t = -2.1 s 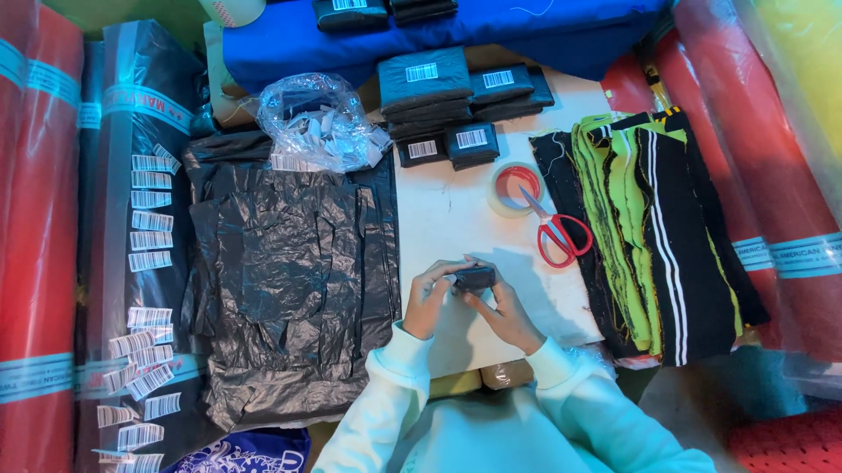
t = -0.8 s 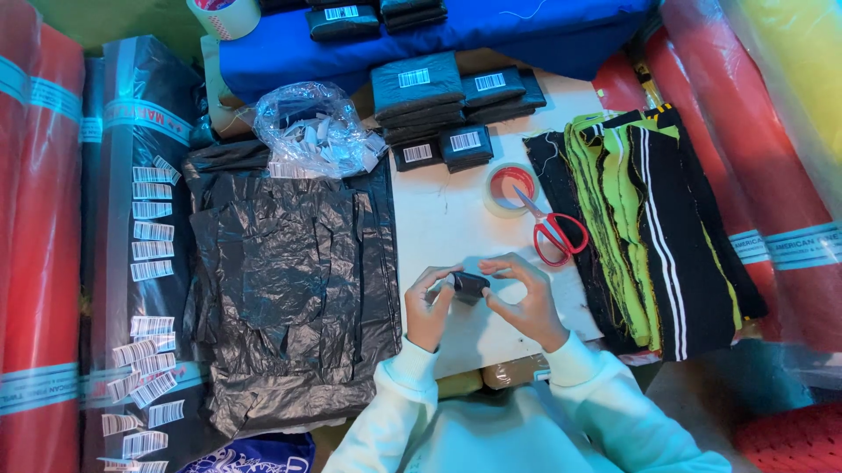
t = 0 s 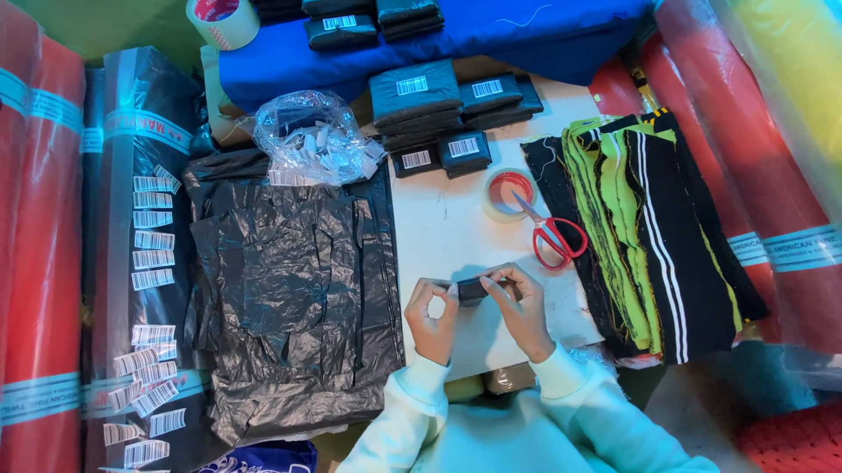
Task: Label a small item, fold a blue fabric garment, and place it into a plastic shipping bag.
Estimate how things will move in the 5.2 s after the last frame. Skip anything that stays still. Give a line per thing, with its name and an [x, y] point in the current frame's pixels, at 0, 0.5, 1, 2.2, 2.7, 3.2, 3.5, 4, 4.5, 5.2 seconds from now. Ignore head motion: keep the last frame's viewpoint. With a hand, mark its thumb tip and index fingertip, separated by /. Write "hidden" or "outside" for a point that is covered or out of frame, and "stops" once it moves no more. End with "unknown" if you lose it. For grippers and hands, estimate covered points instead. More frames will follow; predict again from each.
white barcode label: [153, 279] [153, 279] [153, 279] [153, 279] [153, 279] [152, 278] [150, 278] [351, 252] [449, 270] [465, 280]
left hand: [451, 283]/[446, 307] [436, 281]/[447, 287] [465, 312]/[445, 265] [463, 312]/[449, 265] [360, 267]/[361, 257] [166, 281]/[177, 280] [162, 277]/[174, 281] [343, 262]/[359, 265] [440, 274]/[464, 274] [460, 294]/[433, 252]
right hand: [484, 278]/[489, 287] [468, 306]/[461, 288] [487, 304]/[475, 276] [500, 303]/[495, 263] [492, 297]/[493, 262] [495, 296]/[494, 262] [496, 297]/[495, 262] [485, 295]/[491, 249] [468, 264]/[472, 266] [478, 271]/[479, 272]

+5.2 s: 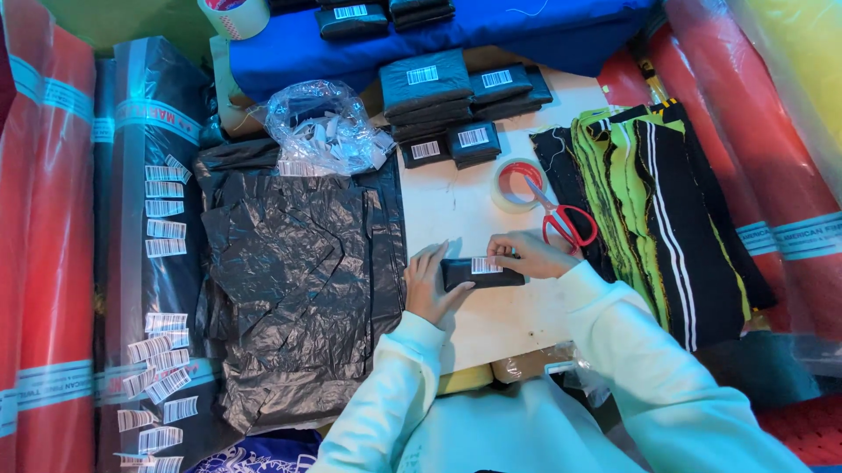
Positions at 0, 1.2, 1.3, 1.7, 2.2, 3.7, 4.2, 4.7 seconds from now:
left hand: [473, 284]/[446, 242] [472, 283]/[457, 255] stops
right hand: [491, 261]/[492, 262] [489, 264]/[489, 264] [488, 265]/[488, 265] [489, 266]/[488, 264] [489, 267]/[488, 266] [485, 265]/[489, 264] [489, 259]/[486, 232] [464, 288]/[465, 248]

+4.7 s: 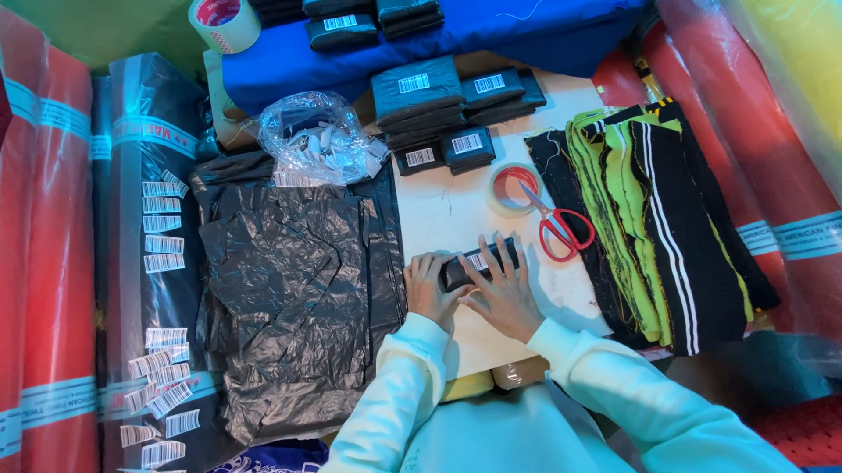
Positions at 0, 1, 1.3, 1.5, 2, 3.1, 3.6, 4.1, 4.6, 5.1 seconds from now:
left hand: [470, 287]/[450, 265] [473, 288]/[451, 265] [473, 288]/[452, 263] [475, 290]/[452, 261] [470, 266]/[467, 241] [474, 271]/[472, 243] [472, 281]/[438, 245] [483, 267]/[473, 235] [480, 287]/[460, 243] [475, 291]/[456, 236]
right hand: [459, 297]/[459, 256] [467, 294]/[466, 254] [472, 292]/[472, 250] [489, 279]/[498, 236] [473, 292]/[481, 247] [476, 295]/[475, 254] [481, 291]/[494, 246] [476, 285]/[471, 250] [478, 285]/[500, 239] [503, 271]/[526, 238]

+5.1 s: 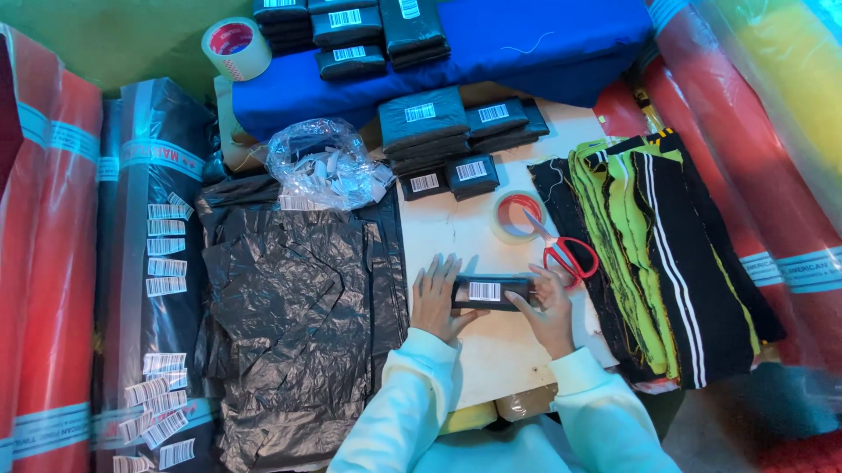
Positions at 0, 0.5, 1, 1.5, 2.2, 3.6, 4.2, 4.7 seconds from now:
small black wrapped package: [492, 293] [541, 167] [506, 105] [499, 95] stops
white barcode label: [484, 292] [539, 163] [505, 99] [495, 92] stops
narrow clear tape roll with red core: [518, 218] [518, 218] [518, 218] [518, 218] [518, 217] [524, 198] stops
left hand: [480, 316]/[462, 262] [490, 307]/[457, 255] [490, 306]/[461, 255] [489, 304]/[462, 258] [488, 303]/[462, 257] [338, 304]/[321, 296] [371, 311]/[324, 273] [280, 289]/[294, 287]
right hand: [508, 297]/[532, 264] [573, 155]/[594, 148] [533, 91]/[547, 92] [503, 97]/[535, 79] [512, 244]/[533, 194] [493, 266]/[500, 249] [378, 297]/[385, 303] [368, 296]/[379, 304]

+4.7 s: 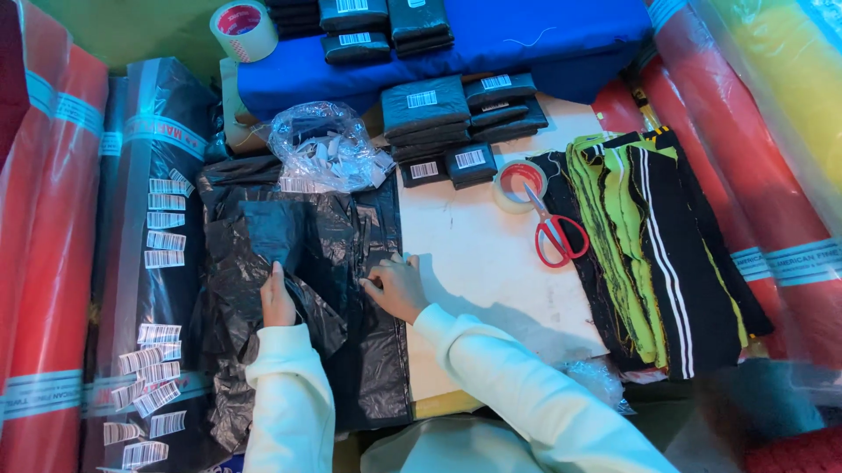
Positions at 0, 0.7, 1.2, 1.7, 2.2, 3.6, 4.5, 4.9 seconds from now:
bunch of black plastic sheets: [274, 279] [248, 277] [239, 273] [228, 276] [226, 282] [261, 292] [255, 284] [266, 285]
single black plastic sheet: [337, 256] [327, 268] [346, 255] [346, 254] [355, 246] hidden hidden hidden
left hand: [275, 271]/[288, 271] [247, 264]/[246, 269] [234, 262]/[238, 261] [215, 273]/[223, 269] [216, 278]/[223, 271] [283, 280]/[288, 283] [287, 279]/[279, 274] [283, 280]/[287, 282]
right hand: [362, 278]/[372, 287] [361, 283]/[363, 287] [392, 268]/[393, 262] [362, 272]/[375, 264] [330, 277]/[315, 245] [329, 302]/[335, 303] [353, 279]/[355, 285] [350, 275]/[350, 294]

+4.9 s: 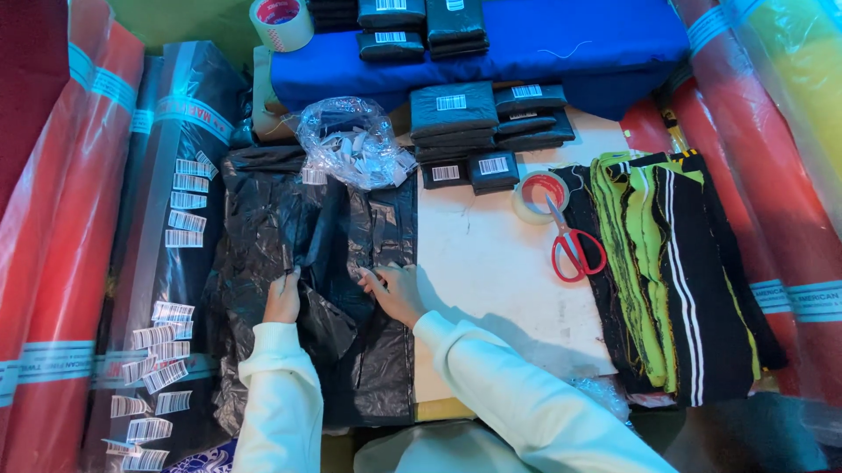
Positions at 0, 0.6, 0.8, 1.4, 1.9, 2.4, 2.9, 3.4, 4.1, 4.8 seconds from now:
bunch of black plastic sheets: [283, 273] [284, 275] [284, 275] [232, 260] [244, 259] [286, 271] [228, 254] [287, 274] [244, 247] [216, 247]
left hand: [299, 270]/[301, 271] [347, 286]/[326, 271] [330, 274]/[314, 268] [236, 262]/[231, 273] [254, 266]/[248, 272] [346, 282]/[336, 293] [221, 268]/[228, 286] [367, 297]/[333, 269] [242, 275]/[248, 285] [200, 269]/[207, 293]
right hand: [366, 271]/[364, 290] [357, 269]/[363, 281] [360, 277]/[363, 280] [367, 273]/[373, 286] [365, 276]/[370, 280] [373, 270]/[375, 277] [372, 269]/[374, 276] [357, 279]/[358, 267] [391, 271]/[385, 273] [348, 317]/[351, 294]

